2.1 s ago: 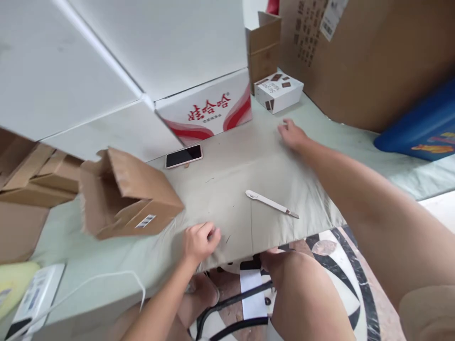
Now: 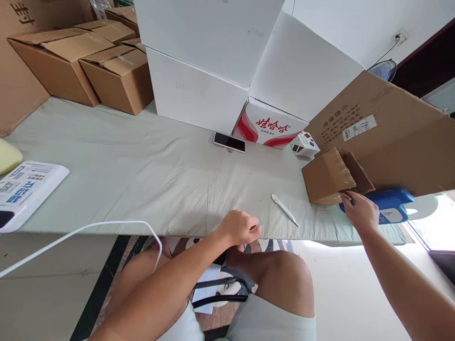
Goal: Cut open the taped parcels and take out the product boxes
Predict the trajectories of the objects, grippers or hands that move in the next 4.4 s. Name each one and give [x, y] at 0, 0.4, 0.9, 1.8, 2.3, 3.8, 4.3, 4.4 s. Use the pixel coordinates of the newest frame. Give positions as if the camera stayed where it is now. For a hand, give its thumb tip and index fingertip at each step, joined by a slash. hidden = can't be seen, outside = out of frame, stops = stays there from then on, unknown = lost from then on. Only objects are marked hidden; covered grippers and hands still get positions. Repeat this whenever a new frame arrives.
open cardboard box with barcode label: [334, 177] [323, 158] [307, 138] [308, 141] stops
long taped cardboard parcel: [121, 78] [121, 78] [121, 78] [115, 89] [114, 111] [250, 193] [250, 197] [252, 197]
left hand: [257, 226]/[247, 234] [254, 228]/[246, 232] [258, 234]/[248, 236] [211, 203]/[202, 209] [179, 182]/[174, 195] [228, 194]/[227, 176] [228, 197]/[228, 181] [228, 197]/[228, 182]
right hand: [341, 195]/[337, 193] [328, 170]/[328, 168] [288, 151]/[288, 141] [104, 95]/[108, 81] [138, 131]/[136, 115] [274, 202]/[266, 196] stops

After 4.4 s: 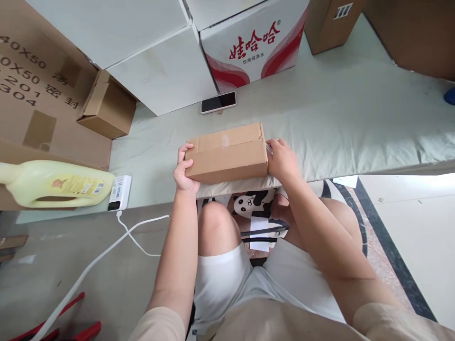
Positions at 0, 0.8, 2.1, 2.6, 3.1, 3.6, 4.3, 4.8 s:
long taped cardboard parcel: [226, 153] [233, 150] [228, 155] [219, 153] [210, 164] stops
white utility knife: hidden hidden hidden hidden hidden [266, 137] [274, 142] [279, 142]
left hand: [190, 163]/[190, 149] [190, 151]/[194, 147] [184, 149]/[192, 151] [189, 159]/[192, 152] [193, 170]/[191, 160] [190, 168]/[191, 159] [192, 168]/[192, 160] [187, 166]/[191, 160]
right hand: [267, 151]/[264, 145] [269, 142]/[269, 132] unknown

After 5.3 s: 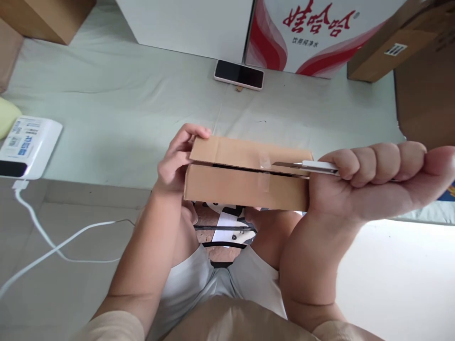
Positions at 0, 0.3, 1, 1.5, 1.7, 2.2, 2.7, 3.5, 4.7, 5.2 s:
long taped cardboard parcel: [249, 172] [252, 173] [246, 171] [251, 174] [258, 168] [261, 171] [258, 174] [253, 172] [253, 174] [237, 134]
white utility knife: [320, 168] [374, 175] [295, 170] stops
white and teal lint remover box: hidden [250, 172] [250, 172] [250, 172] [250, 172] [250, 172] [250, 172] [250, 172] [227, 160] [272, 203]
left hand: [200, 157]/[203, 142] [206, 140]/[205, 137] [211, 138]/[207, 137] [202, 140]/[185, 166] [203, 159]/[219, 168] [189, 159]/[192, 171] [175, 154]/[181, 170] [188, 164]/[186, 164] [187, 157]/[184, 154] [168, 139]/[165, 137]
right hand: [451, 140]/[400, 174] outside/[445, 221] [286, 162]/[290, 159] [332, 190]/[311, 199] [345, 201]/[291, 188] [376, 204]/[323, 198] [307, 198]/[300, 198] [251, 174]/[268, 185] [211, 153]/[188, 159] unknown

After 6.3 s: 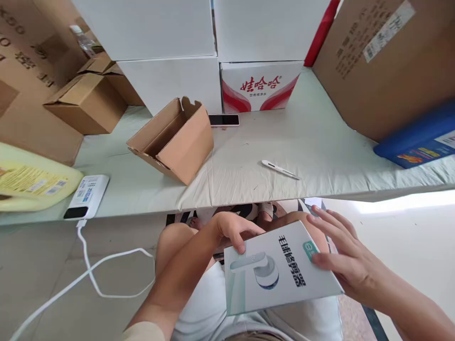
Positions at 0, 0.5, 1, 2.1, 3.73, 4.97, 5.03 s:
long taped cardboard parcel: [174, 140] [174, 140] [174, 140] [174, 140] [160, 138] [302, 121] [303, 119]
white and teal lint remover box: [281, 268] [251, 174] [271, 20] [308, 114] [279, 97] stops
left hand: [235, 258]/[271, 256] [246, 188]/[245, 173] [257, 59]/[237, 40] [259, 182]/[258, 187] unknown
right hand: [312, 253]/[304, 252] [253, 188]/[257, 178] [268, 64]/[270, 45] [314, 111]/[305, 124] [179, 152]/[179, 146] [326, 138]/[335, 141] [326, 134]/[334, 138]

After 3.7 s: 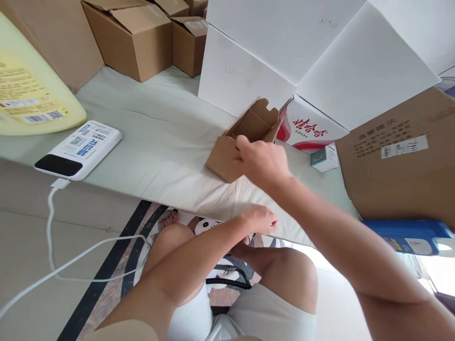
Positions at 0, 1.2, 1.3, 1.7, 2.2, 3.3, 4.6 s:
long taped cardboard parcel: [243, 140] [342, 182] [342, 181] [343, 168] [342, 153] [315, 132] [315, 132]
brown taped cardboard parcel: [132, 40] [132, 40] [132, 40] [132, 40] [132, 40] [132, 40] [249, 157]
right hand: [236, 157]/[239, 152] [352, 204]/[356, 210] [351, 201]/[355, 206] [356, 185]/[359, 188] [339, 168]/[342, 169] [233, 134]/[233, 134] [289, 182]/[288, 168]

